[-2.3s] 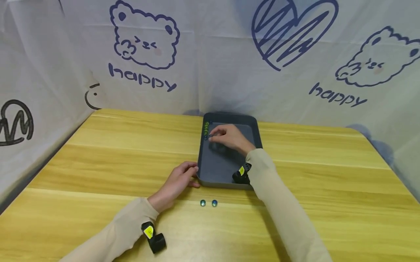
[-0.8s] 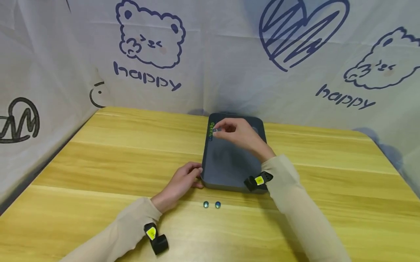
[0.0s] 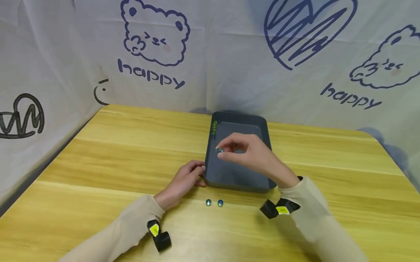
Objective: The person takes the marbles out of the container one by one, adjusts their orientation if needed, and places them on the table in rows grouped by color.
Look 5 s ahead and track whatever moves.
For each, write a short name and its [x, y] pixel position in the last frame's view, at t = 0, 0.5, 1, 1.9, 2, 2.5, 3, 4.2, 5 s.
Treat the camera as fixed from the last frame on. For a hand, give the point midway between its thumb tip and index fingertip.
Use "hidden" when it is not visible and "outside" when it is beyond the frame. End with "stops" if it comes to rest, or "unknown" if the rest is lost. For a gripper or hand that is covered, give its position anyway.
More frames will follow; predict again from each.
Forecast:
blue glass marble: [219, 151] [231, 166] [233, 171] [234, 186] [233, 188] [234, 198] [234, 198] [234, 205] [234, 204]
right hand: [217, 152] [228, 167] [228, 172] [230, 184] [229, 186] [231, 196] [230, 195] [230, 202] [229, 202]

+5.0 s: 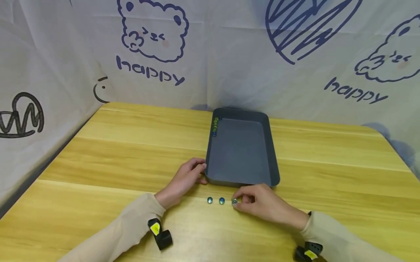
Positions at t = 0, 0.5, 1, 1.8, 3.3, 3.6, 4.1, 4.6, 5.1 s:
right hand: [230, 200] [231, 200] [231, 200] [234, 197] [236, 200] [243, 200] [246, 188] [247, 155] [236, 130]

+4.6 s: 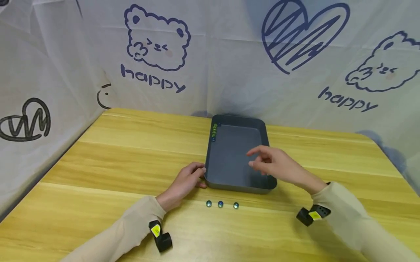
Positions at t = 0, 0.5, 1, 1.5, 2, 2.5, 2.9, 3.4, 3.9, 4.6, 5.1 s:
blue glass marble: [213, 139] [213, 139] [213, 139] [213, 139] [214, 140] [214, 141] [215, 142] [217, 137] [224, 131] [237, 150] [244, 157]
right hand: [245, 159] [234, 135] [221, 133] [215, 136] [214, 139] [213, 141] [213, 141] [216, 137] [221, 133] [233, 152] [239, 159]

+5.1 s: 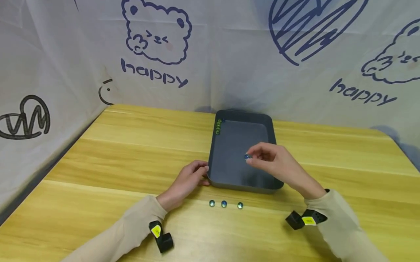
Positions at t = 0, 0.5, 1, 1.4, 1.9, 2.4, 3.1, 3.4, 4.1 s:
blue glass marble: [247, 156] [248, 164] [252, 175] [255, 187] [257, 191] [258, 194] [258, 201] [260, 204] [257, 212]
right hand: [243, 157] [244, 165] [247, 175] [250, 184] [252, 188] [253, 191] [254, 199] [256, 201] [253, 209]

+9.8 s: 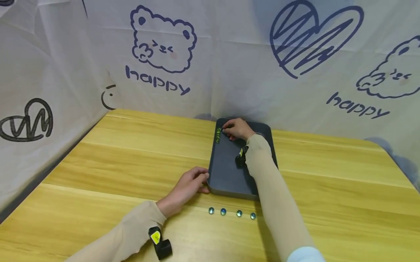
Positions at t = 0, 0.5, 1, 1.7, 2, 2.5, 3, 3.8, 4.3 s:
blue glass marble: [223, 130] [223, 129] [230, 122] [239, 117] [238, 128] [233, 145] [239, 155] [248, 172] [252, 184]
right hand: [221, 130] [222, 129] [228, 122] [237, 118] [236, 127] [232, 142] [237, 152] [244, 168] [248, 180]

